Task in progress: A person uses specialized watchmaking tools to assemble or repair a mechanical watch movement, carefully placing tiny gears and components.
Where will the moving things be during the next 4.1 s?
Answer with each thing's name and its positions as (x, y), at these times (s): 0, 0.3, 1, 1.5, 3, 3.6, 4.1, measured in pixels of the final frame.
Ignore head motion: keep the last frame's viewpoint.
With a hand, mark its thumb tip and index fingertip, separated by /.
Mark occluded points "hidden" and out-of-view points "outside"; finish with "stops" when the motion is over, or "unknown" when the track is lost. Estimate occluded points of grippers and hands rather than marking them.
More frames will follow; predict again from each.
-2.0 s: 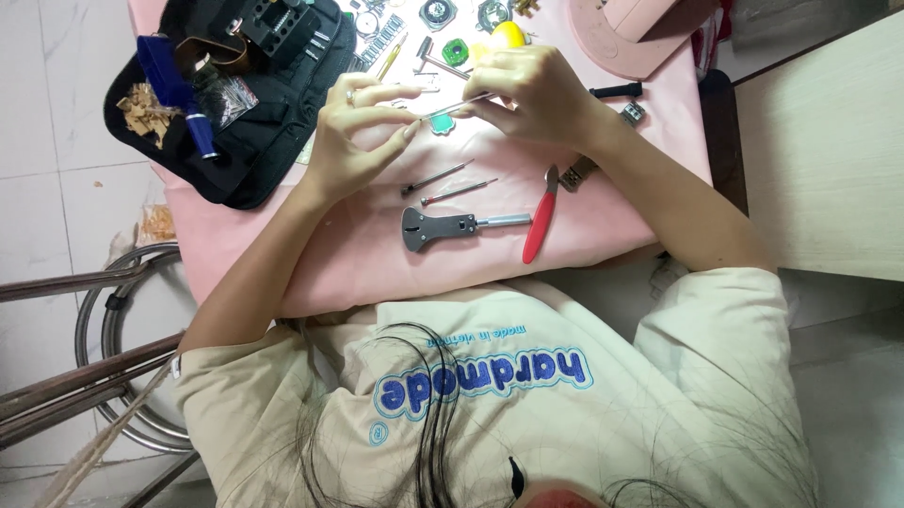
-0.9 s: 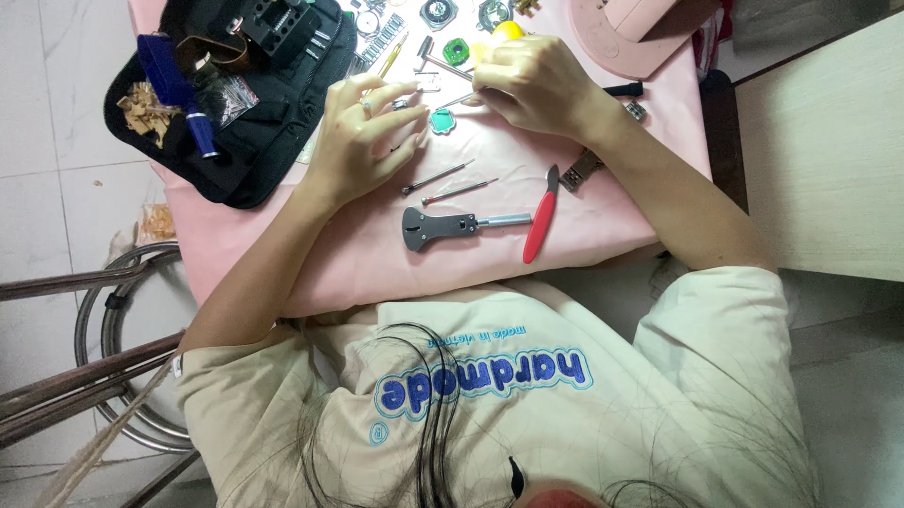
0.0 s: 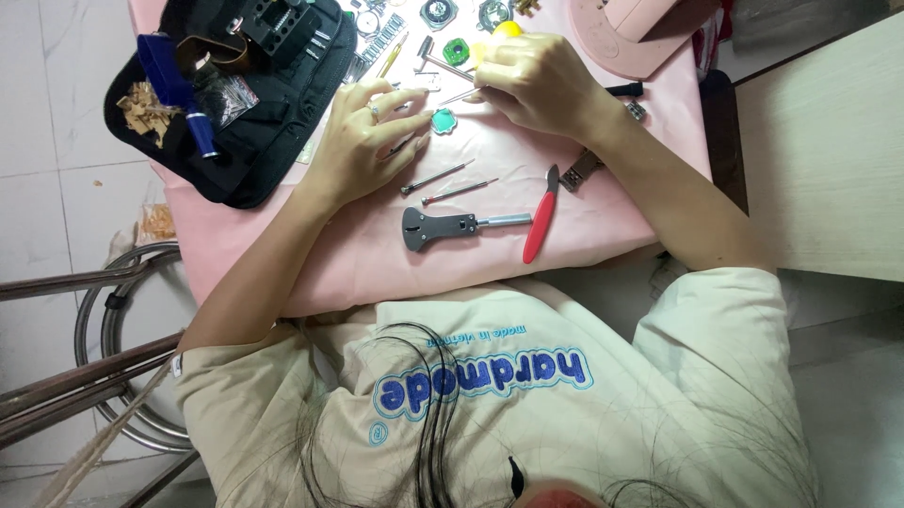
right hand: (476, 84)/(497, 86) (471, 84)/(499, 89) (472, 86)/(494, 89) (466, 102)/(486, 86) (466, 108)/(481, 87) stops

